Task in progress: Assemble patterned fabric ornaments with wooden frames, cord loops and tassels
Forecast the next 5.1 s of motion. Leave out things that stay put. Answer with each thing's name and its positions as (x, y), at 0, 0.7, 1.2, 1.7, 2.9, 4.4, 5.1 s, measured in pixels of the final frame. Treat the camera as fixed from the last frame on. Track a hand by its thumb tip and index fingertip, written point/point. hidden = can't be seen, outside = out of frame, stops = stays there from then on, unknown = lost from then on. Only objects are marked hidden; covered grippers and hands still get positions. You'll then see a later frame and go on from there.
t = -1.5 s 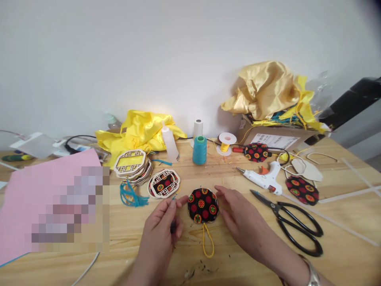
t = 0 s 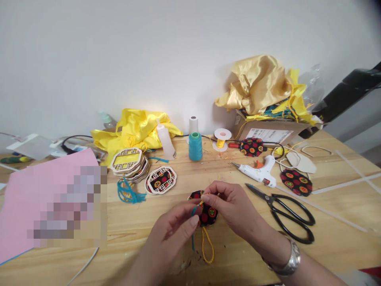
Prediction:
teal tassel with yellow cord: (194, 212) (200, 209) (197, 201) (190, 185) (194, 188) hidden (180, 204)
black scissors: (277, 207) (277, 207) (277, 207) (275, 206) (220, 207) (269, 208) (272, 204)
left hand: (201, 215)/(206, 211) (202, 208)/(205, 213) (200, 203)/(201, 205) (194, 185)/(196, 188) (197, 190)/(200, 191) (185, 183)/(186, 185) (182, 205)/(183, 204)
right hand: (201, 196)/(204, 205) (205, 196)/(207, 206) (223, 194)/(219, 197) (285, 214)/(277, 202) (208, 213)/(219, 217) (272, 212)/(271, 212) (229, 217)/(223, 193)

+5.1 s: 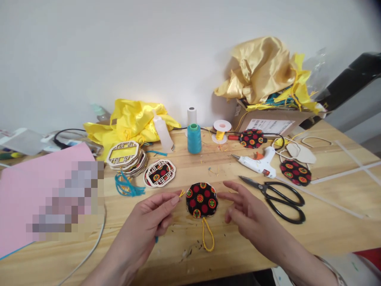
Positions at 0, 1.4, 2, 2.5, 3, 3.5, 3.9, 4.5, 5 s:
black patterned ornament with yellow loop: (202, 200) (202, 200) (202, 200) (202, 200) (198, 181) (199, 180) stops
teal tassel with yellow cord: (180, 196) (180, 199) (180, 205) (188, 188) (199, 188) (199, 187) (199, 186) (201, 190) (202, 191)
left hand: (181, 197)/(182, 196) (183, 200)/(184, 203) (182, 207)/(183, 205) (189, 190)/(190, 190) (196, 188)/(201, 191) (196, 187)/(201, 191) (196, 187)/(201, 190) (198, 190)/(201, 190) (197, 192)/(202, 193)
right hand: (229, 207)/(223, 184) (227, 197)/(215, 192) (226, 201)/(216, 182) (217, 185)/(212, 185) (210, 195)/(211, 199) (210, 197)/(210, 201) (212, 192)/(209, 195) (212, 189)/(211, 193) (210, 186)/(211, 193)

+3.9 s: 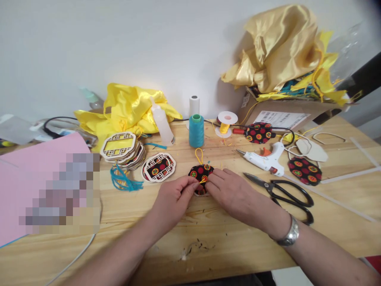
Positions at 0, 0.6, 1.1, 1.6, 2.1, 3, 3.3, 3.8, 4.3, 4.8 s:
teal tassel with yellow cord: (200, 183) (202, 186) stops
white hot glue gun: (266, 162) (266, 162) (266, 162) (266, 162) (263, 162) (278, 165) (287, 167) (243, 208) (236, 207) (241, 206)
black patterned fabric piece: (259, 133) (259, 133) (259, 133) (259, 133) (259, 133) (259, 139) (259, 142) stops
right hand: (214, 190)/(210, 192) (214, 186)/(213, 190) (211, 183)/(212, 190) (226, 177)/(225, 183) (276, 161)/(254, 152) unknown

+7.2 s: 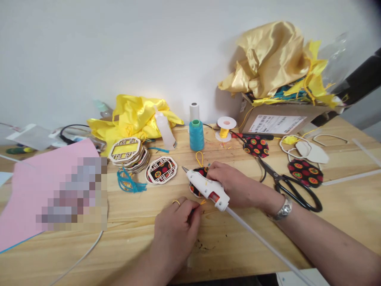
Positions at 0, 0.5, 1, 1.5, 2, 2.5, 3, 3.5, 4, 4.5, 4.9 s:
left hand: (196, 207)/(198, 211) (197, 207)/(198, 212) (198, 204)/(200, 208) (199, 202)/(200, 207) (199, 201)/(199, 206) (203, 201)/(199, 205) (199, 203)/(201, 202) stops

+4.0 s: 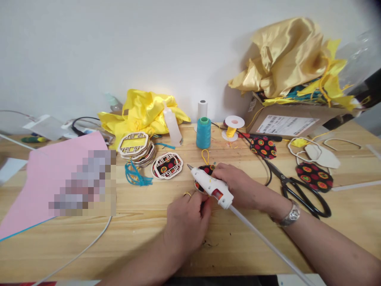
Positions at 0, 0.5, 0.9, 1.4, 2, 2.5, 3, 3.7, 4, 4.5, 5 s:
teal tassel with yellow cord: hidden hidden hidden hidden (200, 205) hidden hidden (210, 200) (210, 199) (208, 200) (205, 202)
white hot glue gun: (212, 187) (214, 182) (213, 185) (213, 182) (220, 172) (238, 156) (238, 158) (248, 152) (247, 152) (251, 150) (260, 147)
left hand: (204, 199)/(206, 200) (203, 200)/(206, 202) (204, 198)/(206, 199) (204, 198)/(206, 199) (206, 201)/(209, 191) (201, 201)/(215, 190) (200, 203)/(216, 194) (209, 186)/(214, 188) (211, 188)/(215, 192) (216, 181)/(224, 177) (204, 181)/(203, 159)
right hand: (212, 192)/(218, 191) (214, 189)/(216, 187) (213, 194)/(216, 189) (212, 191)/(216, 187) (214, 184)/(221, 181) (223, 169)/(228, 170) (222, 172)/(231, 174) (228, 164)/(233, 167) (228, 165)/(235, 167) (230, 162)/(236, 165) (237, 161)/(239, 156)

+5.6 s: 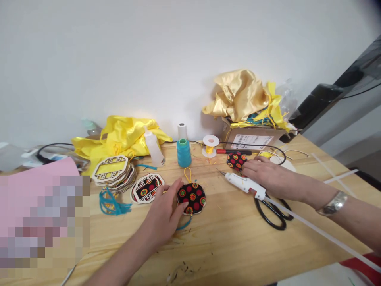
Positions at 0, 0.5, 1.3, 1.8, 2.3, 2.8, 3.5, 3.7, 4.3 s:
black patterned ornament with yellow loop: (192, 198) (192, 198) (190, 198) (188, 201) (167, 185) (165, 184) (167, 185) (168, 186) (188, 194)
teal tassel with yellow cord: (186, 224) (186, 224) (181, 225) (178, 233) (165, 219) (164, 219) (165, 222) (163, 226) (174, 230)
white hot glue gun: (246, 184) (251, 172) (247, 172) stops
left hand: (183, 200)/(184, 179) (179, 199)/(182, 181) (175, 198)/(177, 180) (183, 200)/(177, 181) (161, 185)/(159, 175) (159, 184)/(157, 174) (162, 186)/(159, 175) (163, 186)/(160, 175) (185, 189)/(186, 179)
right hand: (252, 177)/(244, 181) (259, 163)/(247, 166) (197, 216)/(192, 178) (194, 218)/(189, 183) (193, 237)/(174, 232) (201, 184)/(193, 182) outside/(160, 276) (178, 278)/(154, 264) (187, 180)/(188, 184)

